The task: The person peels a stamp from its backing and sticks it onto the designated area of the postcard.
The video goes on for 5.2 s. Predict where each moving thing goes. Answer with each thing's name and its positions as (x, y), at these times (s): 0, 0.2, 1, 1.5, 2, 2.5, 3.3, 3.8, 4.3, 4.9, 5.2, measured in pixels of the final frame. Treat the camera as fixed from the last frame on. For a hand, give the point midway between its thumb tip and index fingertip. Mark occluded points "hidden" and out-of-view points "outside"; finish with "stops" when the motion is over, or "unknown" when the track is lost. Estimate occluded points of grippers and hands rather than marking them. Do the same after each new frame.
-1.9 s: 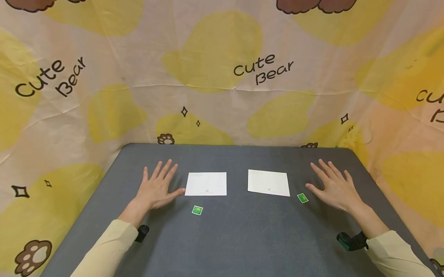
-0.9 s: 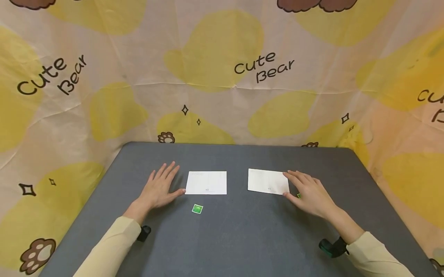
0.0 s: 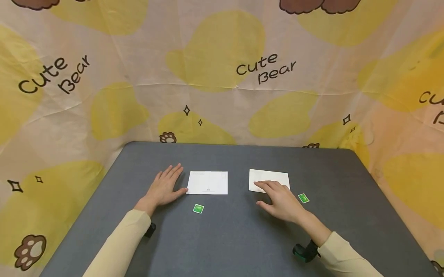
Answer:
green postage stamp: (198, 209) (198, 209) (198, 209) (198, 209) (198, 209) (198, 209) (197, 209) (196, 209) (200, 206) (211, 203) (217, 200)
right hand: (253, 193) (245, 196) (216, 201) (203, 206) (195, 209) (194, 211) (193, 211) (193, 208) (197, 205) (207, 199) (214, 196)

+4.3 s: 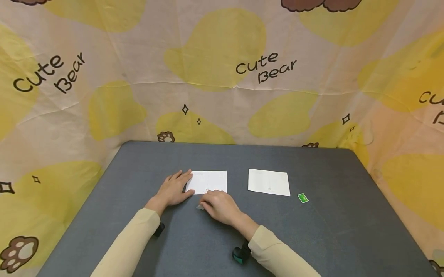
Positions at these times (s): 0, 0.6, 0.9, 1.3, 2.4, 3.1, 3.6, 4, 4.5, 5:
green postage stamp: (201, 206) (211, 202) (217, 199) (227, 195) (232, 195) (232, 194) (232, 193) (230, 194) stops
left hand: (191, 183) (194, 182) (199, 182) (206, 186) (225, 197) stops
right hand: (198, 205) (208, 199) (215, 196) (226, 191) (232, 191) (236, 192) (232, 194) (231, 197) stops

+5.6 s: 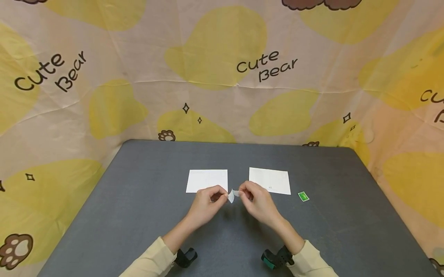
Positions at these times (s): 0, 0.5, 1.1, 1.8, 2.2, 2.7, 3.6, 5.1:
small white backing paper: (237, 193) (239, 192) (234, 204) (231, 211) stops
right hand: (239, 195) (242, 193) (236, 204) (233, 210) (233, 206) (232, 194) stops

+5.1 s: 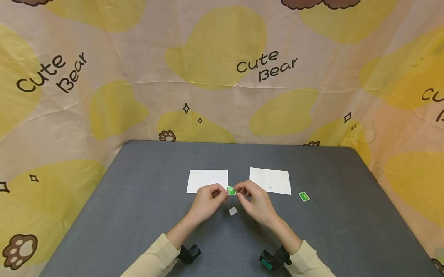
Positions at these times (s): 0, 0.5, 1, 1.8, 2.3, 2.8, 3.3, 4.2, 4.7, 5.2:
left hand: (225, 196) (223, 194) (224, 195) (224, 196) (225, 199) (226, 200) (222, 198) (199, 181) stops

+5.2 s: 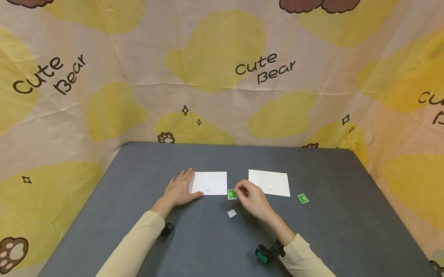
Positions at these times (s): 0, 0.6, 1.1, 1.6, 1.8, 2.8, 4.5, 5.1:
green postage stamp: (232, 195) (231, 194) (230, 189) (227, 183) (226, 180) (222, 175) stops
right hand: (234, 193) (233, 192) (231, 187) (228, 181) (227, 178) (223, 173) stops

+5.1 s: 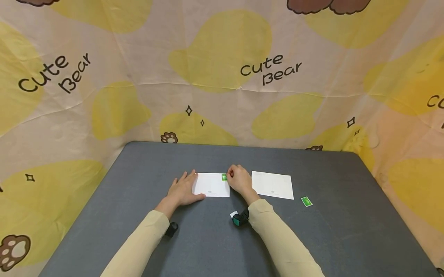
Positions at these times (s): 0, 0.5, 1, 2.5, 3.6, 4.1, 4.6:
right hand: (226, 176) (226, 175) (226, 175) (220, 185) stops

